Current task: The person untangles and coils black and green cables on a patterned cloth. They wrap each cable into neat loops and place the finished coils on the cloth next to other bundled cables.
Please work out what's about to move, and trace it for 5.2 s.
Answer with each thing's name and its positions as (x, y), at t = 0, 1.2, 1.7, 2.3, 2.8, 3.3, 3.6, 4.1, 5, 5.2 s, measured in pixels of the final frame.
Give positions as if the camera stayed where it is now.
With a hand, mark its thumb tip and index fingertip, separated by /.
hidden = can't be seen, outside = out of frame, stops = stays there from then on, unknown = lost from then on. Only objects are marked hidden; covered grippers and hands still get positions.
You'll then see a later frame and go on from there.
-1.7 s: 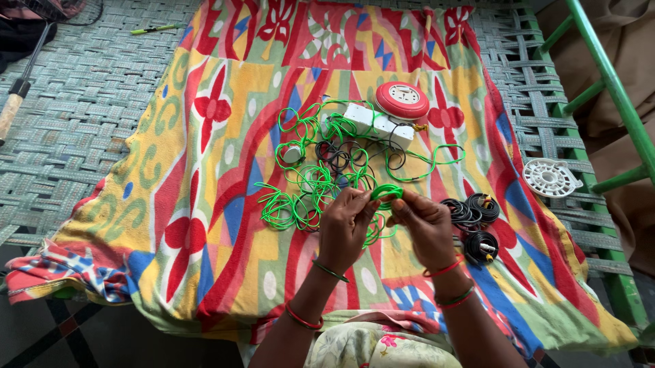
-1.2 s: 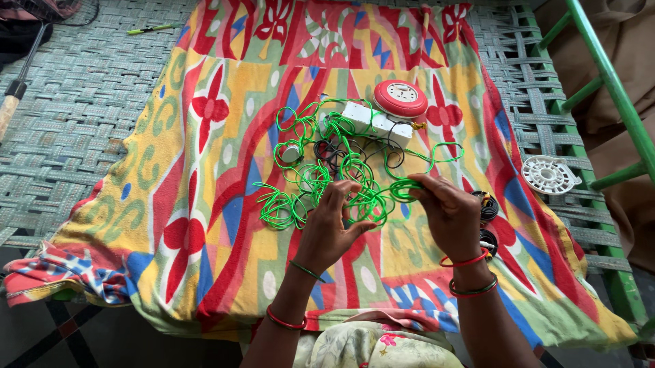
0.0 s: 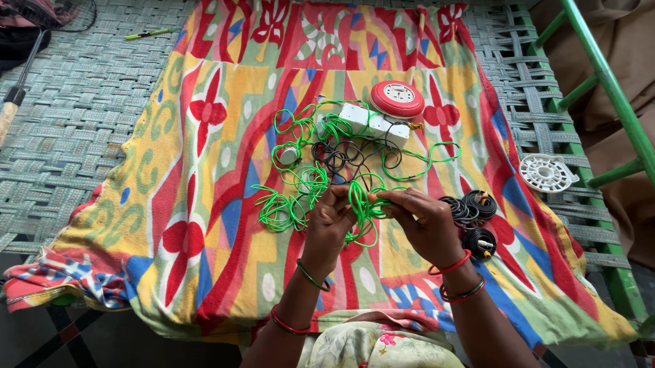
green cable: (370, 204) (372, 206) (369, 207) (382, 195) (377, 201) (375, 199) (373, 207) (380, 206) (375, 215) (381, 211)
left hand: (361, 207)/(359, 196) (358, 209)/(359, 197) (364, 212)/(361, 199) (374, 210)/(369, 185) (359, 202)/(361, 194) (369, 206)/(367, 187) (365, 209)/(370, 191) (367, 212)/(372, 190) (370, 212)/(365, 197) (370, 215)/(372, 198)
right hand: (388, 209)/(381, 192) (386, 200)/(388, 192) (381, 216)/(373, 195) (400, 197)/(391, 186) (396, 203)/(388, 192) (389, 209)/(378, 199) (384, 215)/(381, 193) (394, 203)/(389, 190) (383, 219)/(374, 203) (392, 208)/(386, 196)

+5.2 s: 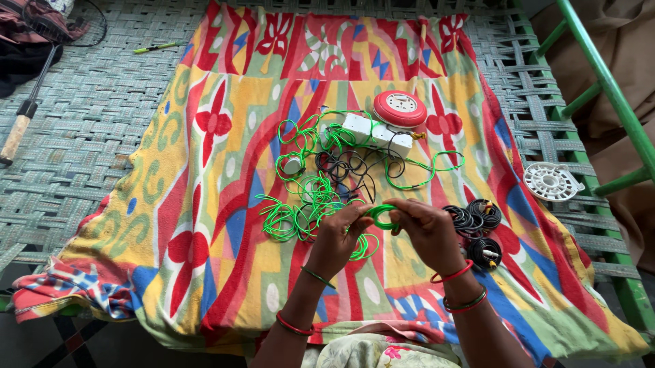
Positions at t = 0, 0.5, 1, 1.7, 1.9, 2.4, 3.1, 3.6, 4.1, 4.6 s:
green cable: (381, 217) (375, 204) (386, 204) (377, 206) (392, 203) (401, 202) (395, 197) (376, 202) (391, 205) (377, 201)
left hand: (370, 220)/(372, 204) (369, 209)/(370, 199) (385, 226)/(374, 202) (369, 211)/(366, 203) (360, 209)/(358, 194) (362, 212)/(358, 197) (384, 211)/(382, 189) (369, 205)/(369, 192) (374, 210)/(376, 194) (370, 207)/(370, 205)
right hand: (392, 214)/(386, 202) (386, 212)/(381, 197) (404, 203)/(399, 190) (388, 217)/(384, 197) (409, 199)/(402, 186) (420, 198)/(411, 185) (411, 197)/(403, 187) (387, 213)/(387, 191) (405, 199)/(399, 189) (393, 207)/(383, 196)

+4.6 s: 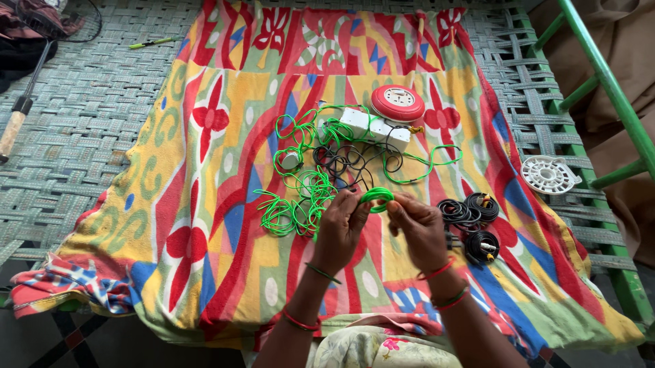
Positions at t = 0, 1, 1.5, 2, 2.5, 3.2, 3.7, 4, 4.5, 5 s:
green cable: (377, 198) (383, 204) (391, 201) (376, 201) (391, 200) (375, 201) (386, 205) (392, 201) (377, 212) (372, 231)
left hand: (369, 205)/(370, 202) (374, 210)/(372, 199) (375, 218)/(369, 193) (369, 209)/(366, 206) (372, 218)/(371, 201) (364, 206)/(361, 193) (368, 221)/(364, 196) (363, 224)/(360, 214) (351, 223)/(354, 216) (363, 215)/(353, 210)
right hand: (392, 205)/(383, 194) (392, 216)/(392, 192) (406, 199)/(402, 184) (387, 211)/(379, 194) (404, 198)/(398, 183) (382, 219)/(383, 191) (396, 205)/(393, 193) (402, 199)/(401, 186) (389, 209)/(384, 200) (379, 233)/(369, 228)

